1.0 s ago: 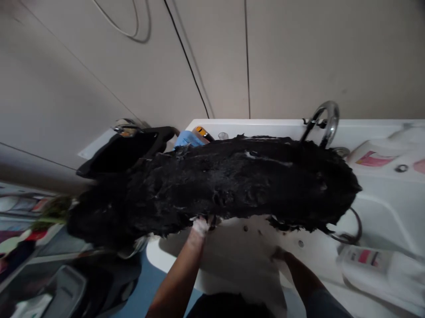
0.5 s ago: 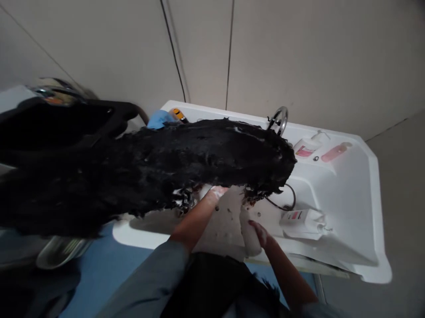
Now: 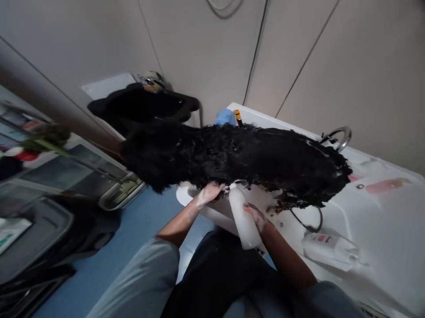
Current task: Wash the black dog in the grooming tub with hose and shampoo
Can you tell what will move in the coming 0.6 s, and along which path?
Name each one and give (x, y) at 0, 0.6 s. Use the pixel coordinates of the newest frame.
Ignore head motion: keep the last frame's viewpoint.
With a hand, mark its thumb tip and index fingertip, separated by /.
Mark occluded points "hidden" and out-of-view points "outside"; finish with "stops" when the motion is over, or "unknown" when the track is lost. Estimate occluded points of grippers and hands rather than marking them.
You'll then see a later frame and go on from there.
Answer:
white squeeze bottle with yellow nozzle: (244, 217) (226, 199)
left hand: (222, 179)/(219, 182) (205, 159)/(204, 145)
right hand: (239, 206)/(239, 212) (222, 178)/(210, 190)

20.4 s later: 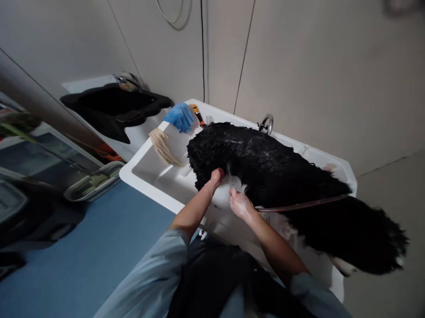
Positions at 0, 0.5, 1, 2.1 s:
flexible water hose: (292, 208) (293, 232) (298, 232) (280, 211)
right hand: (232, 194)/(230, 192) (244, 208)/(242, 208) (244, 209)/(242, 208) (220, 198)/(219, 198)

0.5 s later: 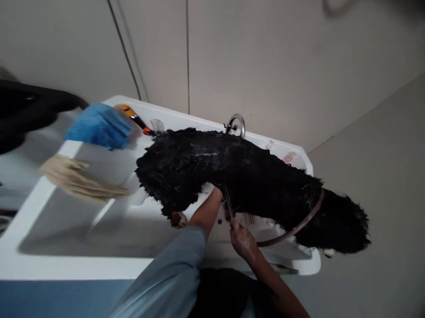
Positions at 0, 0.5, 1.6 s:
flexible water hose: (287, 236) (291, 235) (274, 225)
right hand: (234, 228)/(231, 227) (234, 229)/(231, 228) (205, 233)/(203, 231)

